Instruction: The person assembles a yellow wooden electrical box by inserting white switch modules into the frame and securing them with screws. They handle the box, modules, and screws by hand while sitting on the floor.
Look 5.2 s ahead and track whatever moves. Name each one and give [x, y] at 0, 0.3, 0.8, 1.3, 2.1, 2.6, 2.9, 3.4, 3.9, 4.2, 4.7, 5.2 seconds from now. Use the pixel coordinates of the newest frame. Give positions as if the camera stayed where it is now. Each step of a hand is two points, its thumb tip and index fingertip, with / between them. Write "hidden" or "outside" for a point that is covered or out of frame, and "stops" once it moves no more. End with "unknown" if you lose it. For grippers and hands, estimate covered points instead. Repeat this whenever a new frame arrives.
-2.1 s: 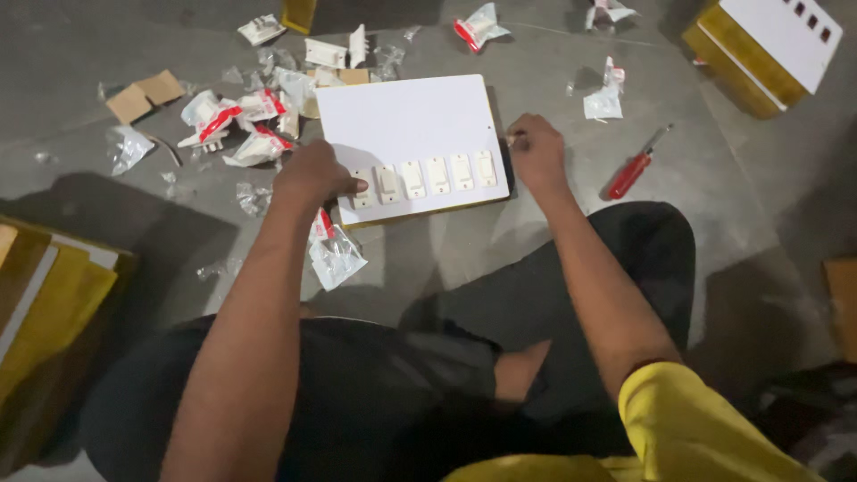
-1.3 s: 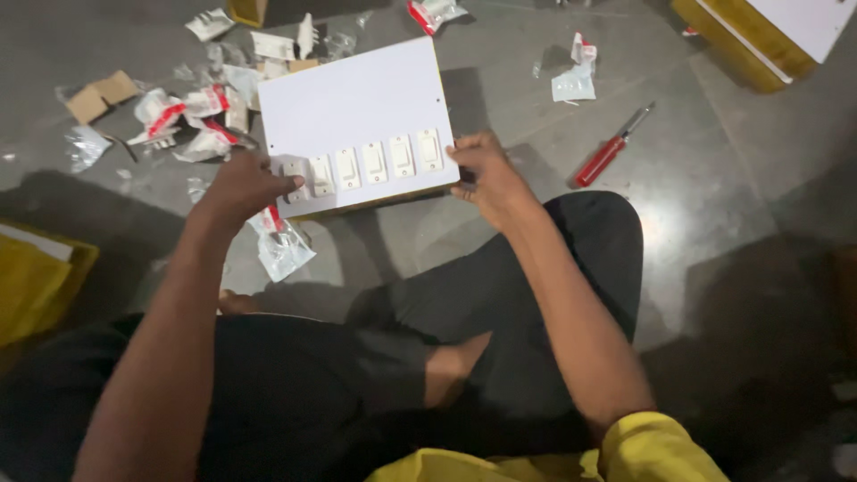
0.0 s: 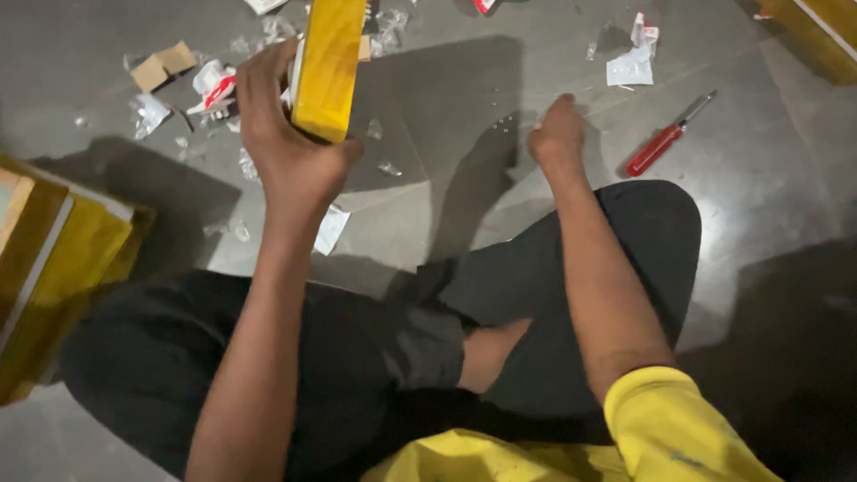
yellow wooden switch box with white panel: [329, 64] [335, 73] [363, 50] [370, 31] [374, 36] [364, 34] [350, 51] [356, 47] [384, 40] stops
left hand: [347, 131]/[296, 50] [350, 134]/[297, 47] [362, 139]/[312, 49] [373, 140]/[330, 48] [365, 141]/[330, 50] [361, 133]/[320, 47] [357, 127]/[314, 48] [359, 138]/[312, 44] [368, 143]/[339, 56] [370, 145]/[342, 55] [366, 147]/[343, 60] [363, 144]/[342, 60]
right hand: [544, 129]/[566, 106] [540, 106]/[549, 98] [362, 71]/[360, 37] [360, 79]/[356, 38] [367, 93]/[361, 61] [448, 81]/[443, 76] [488, 159]/[491, 151] [443, 175]/[434, 152] [379, 81]/[372, 52] [379, 87]/[370, 57] [379, 94]/[373, 57] [380, 100]/[374, 64]

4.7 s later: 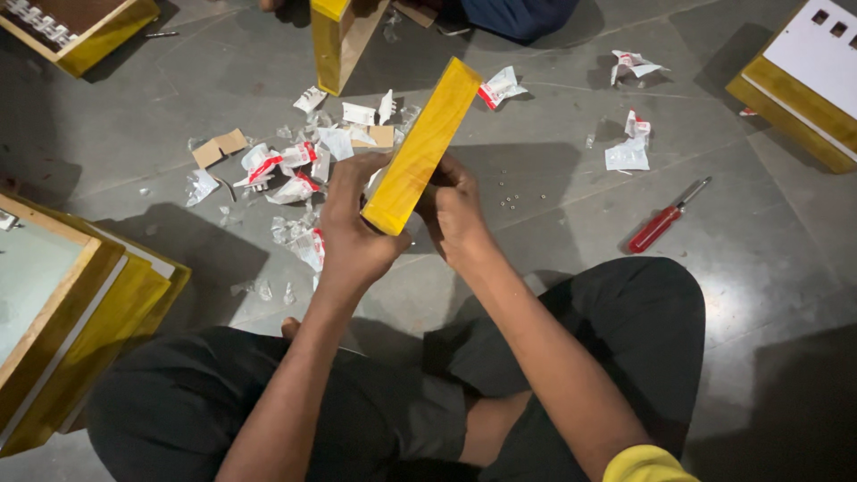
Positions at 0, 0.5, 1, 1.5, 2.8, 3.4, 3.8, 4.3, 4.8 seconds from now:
right hand: [411, 182]/[408, 154] [412, 187]/[408, 159] [417, 189]/[411, 164] [418, 183]/[419, 167] [413, 180]/[406, 167] [424, 175]/[425, 151] [414, 196]/[416, 168] [417, 205]/[421, 168] [422, 215]/[429, 177]

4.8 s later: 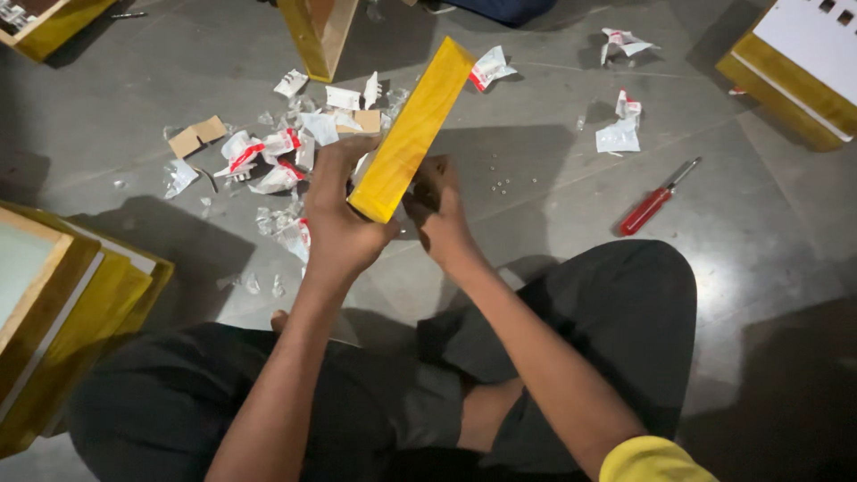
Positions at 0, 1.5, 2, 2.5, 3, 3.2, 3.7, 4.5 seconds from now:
yellow wooden switch box with white panel: [410, 131] [384, 118] [392, 115] [395, 120] [397, 121] stops
left hand: [390, 208]/[375, 142] [375, 212]/[347, 132] [392, 214]/[356, 133] [386, 215]/[358, 137] [387, 217]/[359, 139] stops
right hand: [412, 202]/[417, 163] [391, 150]/[391, 146] [382, 165]/[379, 143] [384, 165]/[381, 142] [382, 169]/[382, 145] [382, 169]/[382, 141] [385, 170]/[388, 142] [383, 174]/[382, 161]

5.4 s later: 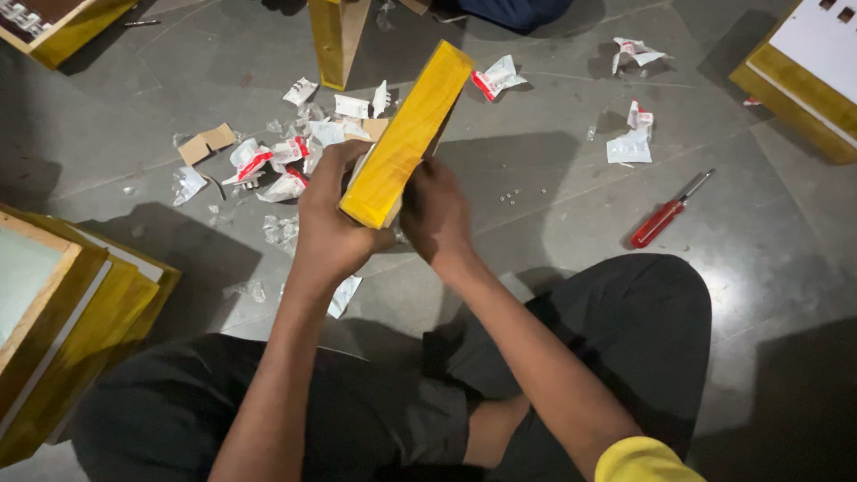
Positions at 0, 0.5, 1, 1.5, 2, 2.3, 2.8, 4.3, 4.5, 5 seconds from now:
left hand: [397, 227]/[368, 152] [408, 231]/[373, 149] [403, 229]/[372, 140] [387, 236]/[360, 143] [388, 237]/[360, 143] [391, 241]/[365, 147] [385, 241]/[362, 149] stops
right hand: [412, 202]/[398, 167] [438, 175]/[428, 163] [522, 187]/[520, 182] [510, 177]/[520, 157] [404, 199]/[398, 192] [406, 183]/[404, 185] [422, 191]/[422, 189] [391, 185]/[387, 164] [421, 178]/[425, 170] [382, 235]/[375, 224]

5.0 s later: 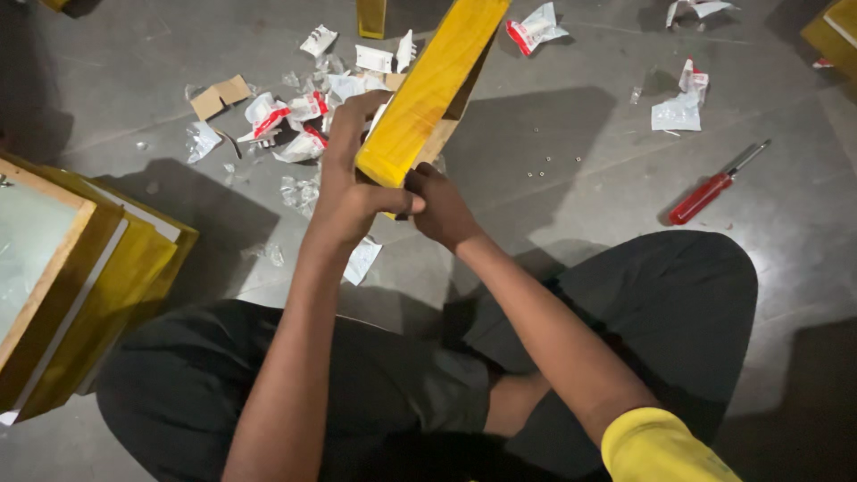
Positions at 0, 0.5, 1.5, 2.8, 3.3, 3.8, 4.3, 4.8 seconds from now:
right hand: [404, 199]/[397, 188] [422, 176]/[428, 163] [416, 188]/[422, 182] [419, 158]/[413, 131] [417, 157]/[412, 126] [423, 159]/[411, 131] [422, 161]/[410, 134] [418, 151]/[408, 131]

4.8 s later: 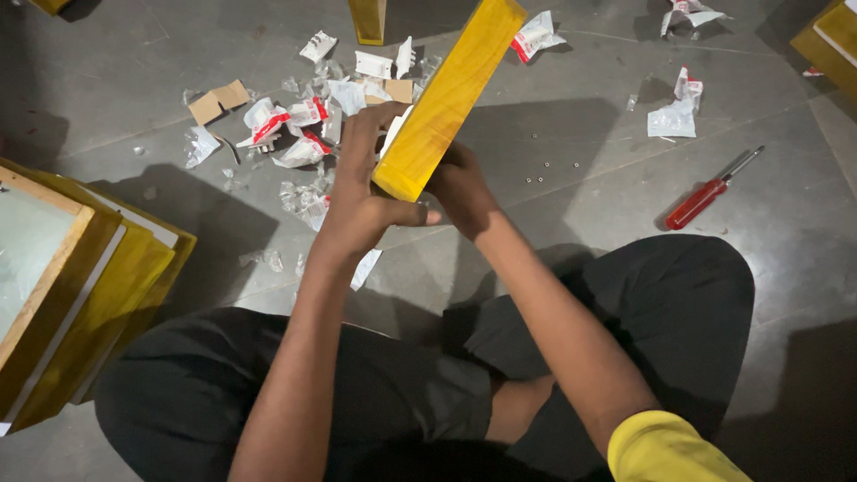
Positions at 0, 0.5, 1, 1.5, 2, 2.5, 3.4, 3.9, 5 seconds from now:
left hand: [428, 221]/[404, 111] [425, 220]/[398, 117] [419, 220]/[399, 120] [415, 227]/[397, 122] [419, 220]/[407, 124] [417, 215]/[403, 124] [424, 216]/[407, 125] [425, 213]/[414, 126] [426, 215]/[405, 122]
right hand: [420, 158]/[410, 139] [419, 167]/[407, 146] [419, 166]/[410, 149] [419, 169]/[413, 149] [420, 161]/[415, 143] [423, 160]/[415, 140] [435, 184]/[434, 150] [428, 190]/[434, 150] [423, 203]/[428, 163]

